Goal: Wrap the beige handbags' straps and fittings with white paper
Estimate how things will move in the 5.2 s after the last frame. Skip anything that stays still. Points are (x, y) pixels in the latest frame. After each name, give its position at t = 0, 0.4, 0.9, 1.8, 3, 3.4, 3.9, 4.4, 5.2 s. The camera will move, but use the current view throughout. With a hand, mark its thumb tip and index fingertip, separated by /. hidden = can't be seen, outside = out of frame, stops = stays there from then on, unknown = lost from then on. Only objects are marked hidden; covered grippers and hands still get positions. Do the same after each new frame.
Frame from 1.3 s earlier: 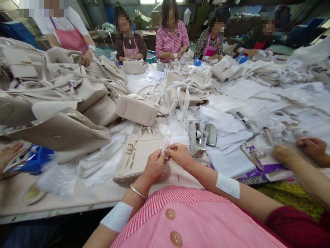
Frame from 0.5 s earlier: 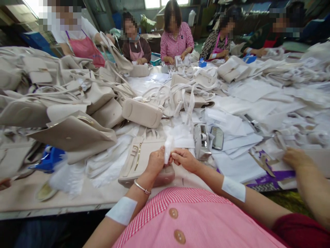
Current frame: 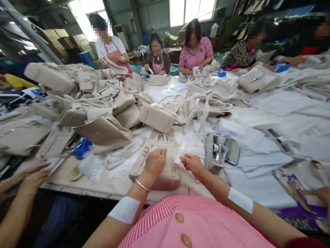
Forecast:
beige handbag with gold zipper: (157, 165) (160, 166) (153, 165) (157, 161) (149, 167) (154, 164) stops
white wrapping paper piece: hidden hidden hidden (182, 130) (137, 155) (140, 152) stops
right hand: (180, 158)/(184, 163) (178, 155)/(177, 152) (157, 163)/(155, 162) (185, 133)/(184, 133) (135, 147)/(135, 147) (136, 144)/(138, 145) (139, 142)/(141, 146) stops

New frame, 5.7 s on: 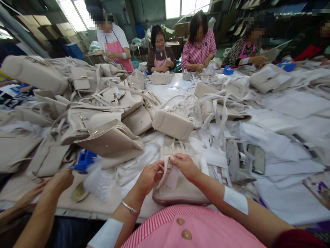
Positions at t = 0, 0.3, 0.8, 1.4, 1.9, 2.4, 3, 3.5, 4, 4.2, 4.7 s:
white wrapping paper piece: (169, 172) (170, 172) (172, 168) (175, 168) (175, 165) (178, 165) (175, 168) (181, 171) (181, 170) (181, 168) (169, 173)
left hand: (163, 165)/(167, 172) (170, 163)/(174, 166) (170, 161)/(173, 168) (175, 169)/(179, 174) (176, 167)/(177, 170) (181, 167)/(179, 167) (177, 170)/(177, 172) (180, 175)/(179, 176) (178, 174)/(179, 165) (179, 172)/(180, 166) (170, 165)/(177, 169)
right hand: (170, 159)/(168, 161) (171, 159)/(169, 160) (176, 168)/(170, 160) (178, 169)/(176, 159) (206, 152)/(204, 148) (258, 172)/(254, 173) (249, 187)/(250, 194) (182, 169)/(184, 177) (183, 172)/(182, 176) (184, 170)/(185, 166) (177, 167)/(178, 174)

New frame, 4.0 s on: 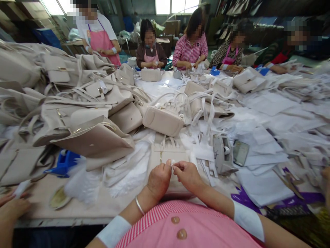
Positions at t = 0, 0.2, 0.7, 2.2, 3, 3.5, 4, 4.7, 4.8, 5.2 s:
white wrapping paper piece: (172, 165) (172, 164) (160, 169) (164, 170) (168, 168) (167, 168) (169, 170) (167, 169) (166, 169) (164, 169)
left hand: (169, 169)/(170, 161) (170, 167)/(171, 162) (161, 162)/(168, 164) (161, 182)/(165, 178) (164, 174)/(164, 173) (163, 176)/(164, 174) (162, 182)/(164, 181) (160, 178)/(161, 179) (159, 177)/(161, 177) (162, 177)/(165, 178)
right hand: (174, 167)/(173, 171) (174, 166)/(176, 162) (168, 163)/(169, 169) (162, 170)/(165, 172) unknown

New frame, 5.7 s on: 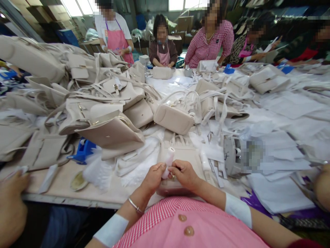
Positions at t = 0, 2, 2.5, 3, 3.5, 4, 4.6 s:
beige handbag with gold zipper: (179, 167) (179, 167) (179, 167) (179, 157) (181, 154) (182, 147) (193, 148)
beige handbag with wrapped straps: (174, 118) hidden hidden (207, 70) stops

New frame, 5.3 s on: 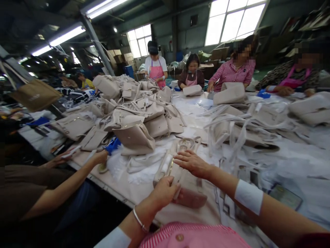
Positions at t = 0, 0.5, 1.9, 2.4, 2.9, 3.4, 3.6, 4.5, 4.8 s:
beige handbag with gold zipper: (181, 178) (180, 172) hidden hidden hidden (195, 175) stops
beige handbag with open flap: (134, 138) (134, 138) (127, 117) (144, 88) (143, 91) stops
long white paper strip: hidden hidden hidden hidden hidden (155, 148) (155, 144) (166, 155) (164, 156)
left hand: (184, 183)/(182, 186) (187, 184)/(188, 189) (118, 91)/(115, 95) (137, 86)/(134, 86) (151, 133)/(152, 133) (154, 144)/(154, 146) (153, 140)/(154, 143) (164, 158)/(164, 155) (163, 154)/(164, 155)
right hand: (183, 166)/(173, 163) (186, 168)/(179, 174) unknown

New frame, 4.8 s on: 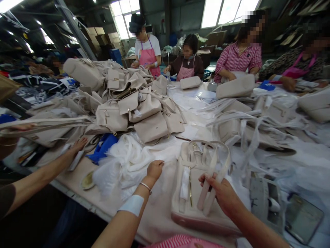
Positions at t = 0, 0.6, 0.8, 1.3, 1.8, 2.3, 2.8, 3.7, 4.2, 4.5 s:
beige handbag with gold zipper: (204, 192) (208, 203) (212, 208) (219, 235) outside (211, 238) (195, 198) (225, 245) (234, 241) (237, 238)
long white paper strip: (165, 166) (173, 178) (180, 174) (185, 210) outside outside (177, 234) outside outside outside
left hand: (163, 164)/(165, 165) (174, 174)/(166, 155) (181, 186)/(173, 164) (147, 226)/(147, 223) outside/(151, 244) (150, 198)/(151, 194) (100, 188)/(85, 183) outside (208, 241)/(204, 236) outside/(209, 233)
right hand: (206, 174)/(202, 180) (194, 183)/(188, 183) (191, 182)/(185, 181) (262, 176)/(251, 173) outside outside (200, 206)/(194, 204) outside outside outside/(221, 237)

